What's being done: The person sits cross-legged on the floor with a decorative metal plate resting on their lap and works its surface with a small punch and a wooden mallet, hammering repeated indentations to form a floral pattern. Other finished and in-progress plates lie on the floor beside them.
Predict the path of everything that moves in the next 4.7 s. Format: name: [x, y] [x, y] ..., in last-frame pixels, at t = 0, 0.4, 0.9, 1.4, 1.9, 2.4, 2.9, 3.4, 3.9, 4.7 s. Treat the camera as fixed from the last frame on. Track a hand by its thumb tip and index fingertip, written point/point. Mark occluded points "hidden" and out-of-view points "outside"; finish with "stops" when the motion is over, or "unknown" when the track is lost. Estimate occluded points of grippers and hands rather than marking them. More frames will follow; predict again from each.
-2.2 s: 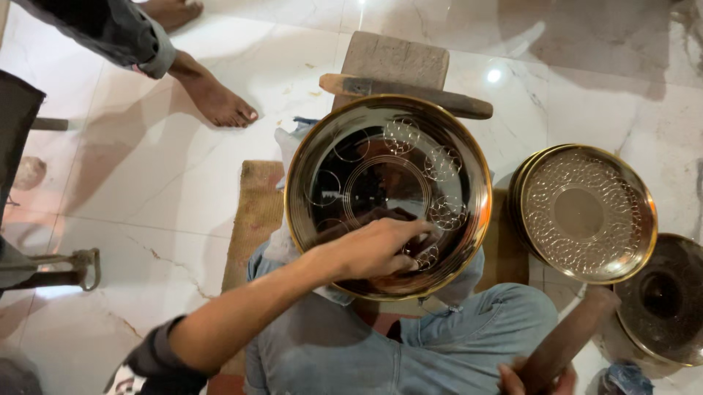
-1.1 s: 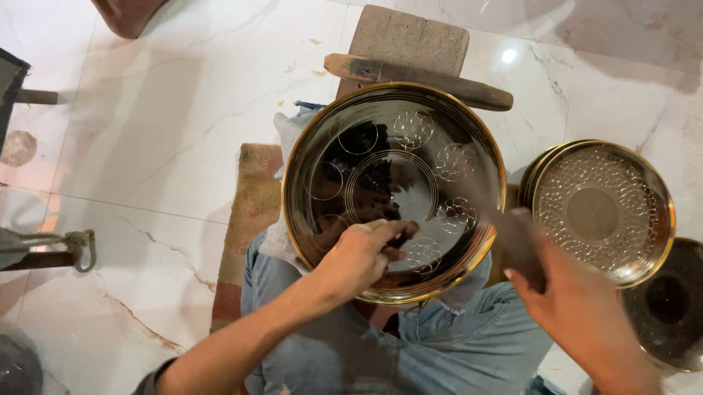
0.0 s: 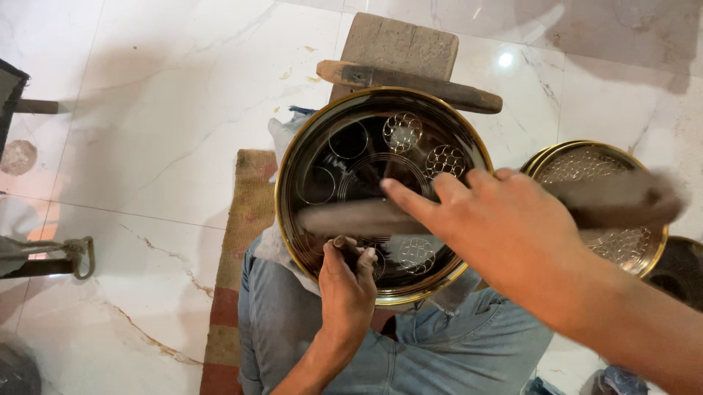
long dark wooden mallet stick: [492, 208] [473, 215] [497, 246] [493, 291] [519, 302] [495, 302] [537, 260] [471, 228] [452, 222] [492, 225]
small metal punch: [346, 249] [361, 238] [407, 240] [424, 255] [428, 249] [425, 258] [382, 231] [350, 251] [348, 248] [397, 230]
left hand: [368, 249]/[352, 243] [377, 249]/[370, 244] [403, 257]/[407, 240] [411, 278]/[423, 256] [412, 271]/[439, 240] [411, 271]/[445, 252] [388, 246]/[388, 222] [368, 248]/[354, 242] [367, 247]/[354, 244] [397, 247]/[402, 226]
right hand: [444, 233]/[387, 169] [476, 232]/[417, 181] [493, 265]/[494, 204] [490, 311]/[515, 271] [480, 320]/[516, 297] [486, 308]/[531, 280] [495, 258]/[473, 191] [476, 239]/[411, 179] [438, 227]/[376, 172] [491, 262]/[489, 195]

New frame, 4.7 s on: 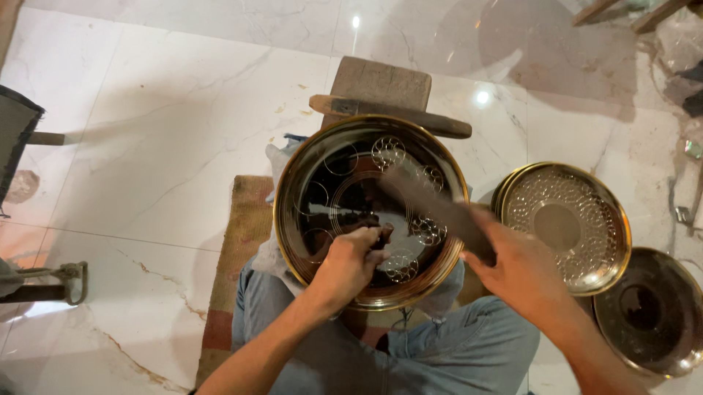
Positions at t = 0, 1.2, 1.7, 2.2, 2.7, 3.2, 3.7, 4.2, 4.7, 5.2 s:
long dark wooden mallet stick: [464, 227] [492, 306] [522, 281] [484, 341] [522, 359] [498, 288] [472, 213] [517, 257] [481, 328] [488, 303]
small metal punch: [381, 236] [421, 236] [430, 242] [434, 275] [441, 275] [430, 247] [381, 230] [395, 234] [430, 265] [431, 253]
left hand: [382, 251]/[385, 232] [418, 257]/[430, 224] [419, 264]/[439, 238] [415, 285]/[442, 279] [418, 283]/[449, 278] [418, 262]/[441, 245] [393, 240]/[385, 225] [403, 245]/[402, 222] [415, 274]/[441, 264] [418, 265]/[443, 252]
right hand: [465, 261]/[459, 201] [463, 328]/[491, 310] [499, 300]/[534, 262] [461, 354]/[512, 334] [471, 361]/[525, 354] [483, 315]/[517, 285] [491, 247]/[456, 184] [502, 269]/[507, 206] [471, 346]/[517, 323] [483, 315]/[528, 293]

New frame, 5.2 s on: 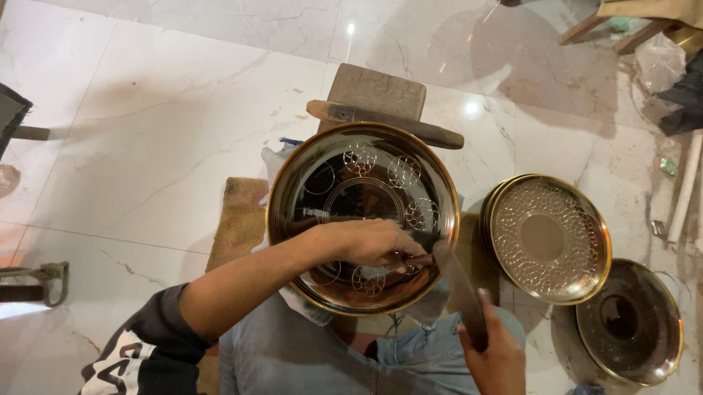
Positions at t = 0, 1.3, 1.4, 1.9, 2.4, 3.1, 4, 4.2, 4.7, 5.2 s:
long dark wooden mallet stick: [470, 312] [445, 271] [454, 266] [479, 301] [539, 257] [453, 259] [468, 273] [494, 296] [491, 298] [393, 227]
small metal punch: [417, 261] [299, 218] [295, 223] [382, 226] [399, 235] [394, 239] [372, 214] [385, 245] [390, 252] [335, 252]
left hand: [404, 272]/[428, 260] [317, 218]/[308, 213] [320, 223]/[309, 218] [386, 247]/[393, 213] [388, 254]/[411, 227] [380, 252]/[402, 235] [383, 239]/[391, 209] [388, 265]/[400, 234] [383, 268]/[403, 246] [353, 256]/[339, 244]
right hand: [465, 323]/[508, 302] [417, 281]/[459, 247] [424, 274]/[464, 245] [449, 318]/[474, 309] [468, 293]/[502, 268] [448, 293]/[483, 246] [442, 314]/[476, 276] [438, 316]/[481, 279] [456, 297]/[496, 263] [436, 253]/[377, 205]

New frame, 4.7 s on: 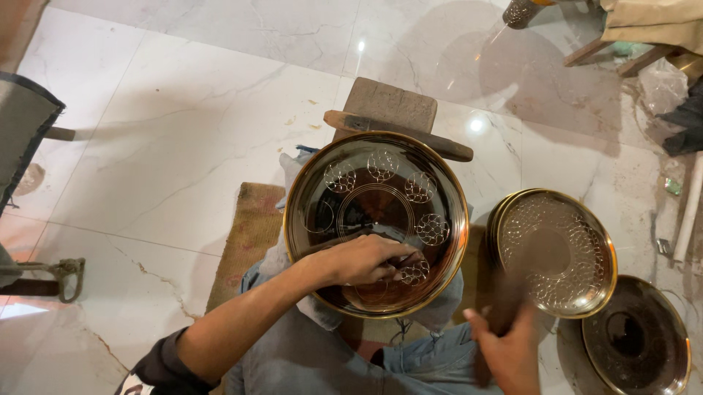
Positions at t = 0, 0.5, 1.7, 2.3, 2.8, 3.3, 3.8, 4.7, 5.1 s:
long dark wooden mallet stick: [505, 309] [411, 233] [495, 304] [488, 309] [458, 248] [443, 243] [398, 213] [461, 251] [496, 295]
small metal punch: [404, 260] [350, 258] [403, 257] [417, 271] [374, 245] [347, 264] [342, 257] [388, 247] [399, 258]
left hand: [397, 276]/[417, 254] [367, 263]/[354, 250] [397, 275]/[420, 251] [403, 283]/[426, 268] [379, 258]/[380, 240] [362, 260]/[353, 261] [360, 255]/[350, 255] [389, 259]/[397, 244] [396, 271]/[409, 256]
right hand: [469, 307]/[510, 274] [453, 261]/[395, 211] [468, 341]/[514, 298] [457, 341]/[495, 305] [458, 267]/[449, 209] [420, 249]/[366, 205] [427, 233]/[377, 188] [474, 276]/[463, 222] [464, 320]/[495, 275]

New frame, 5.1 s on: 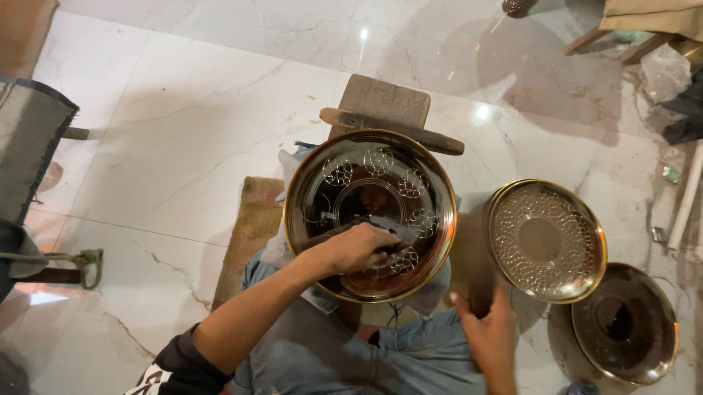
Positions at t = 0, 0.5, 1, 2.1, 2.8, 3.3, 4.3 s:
long dark wooden mallet stick: [480, 280] [466, 279] [462, 262] [435, 238] [411, 226] [457, 272] [460, 307]
small metal punch: [390, 246] [390, 247] [392, 249] [342, 247] [353, 241] [391, 250] [398, 257]
left hand: [388, 258]/[399, 244] [382, 262]/[398, 242] [377, 260]/[396, 245] [357, 250]/[346, 245] [365, 249]/[357, 239] [387, 265]/[396, 248] [384, 271]/[409, 254]
right hand: [451, 302]/[479, 261] [453, 302]/[489, 259] [444, 293]/[462, 243] [430, 241]/[392, 196] [420, 238]/[386, 193] [450, 292]/[466, 252] [440, 328]/[486, 295]

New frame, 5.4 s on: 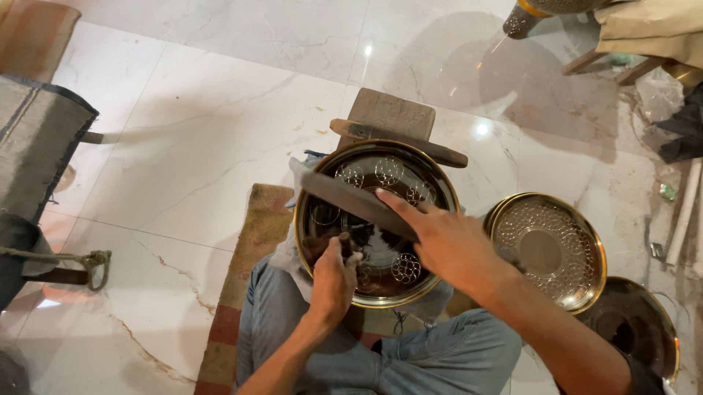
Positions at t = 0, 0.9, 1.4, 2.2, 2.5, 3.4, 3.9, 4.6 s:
long dark wooden mallet stick: [409, 225] [390, 207] [439, 232] [448, 317] [448, 330] [447, 226] [444, 219] [451, 309]
small metal punch: [346, 245] [346, 254] [369, 242] [406, 274] [396, 246] [377, 229] [383, 233] [404, 244]
left hand: [354, 253]/[348, 247] [362, 253]/[351, 252] [376, 252]/[372, 243] [392, 282]/[416, 272] [396, 258]/[408, 246] [385, 243]/[385, 220] [381, 247]/[389, 228] [393, 261]/[417, 245]
right hand: [430, 243]/[385, 200] [410, 236]/[379, 182] [443, 245]/[407, 200] [440, 340]/[472, 306] [435, 353]/[470, 321] [451, 257]/[444, 204] [451, 256]/[444, 202] [433, 332]/[469, 295]

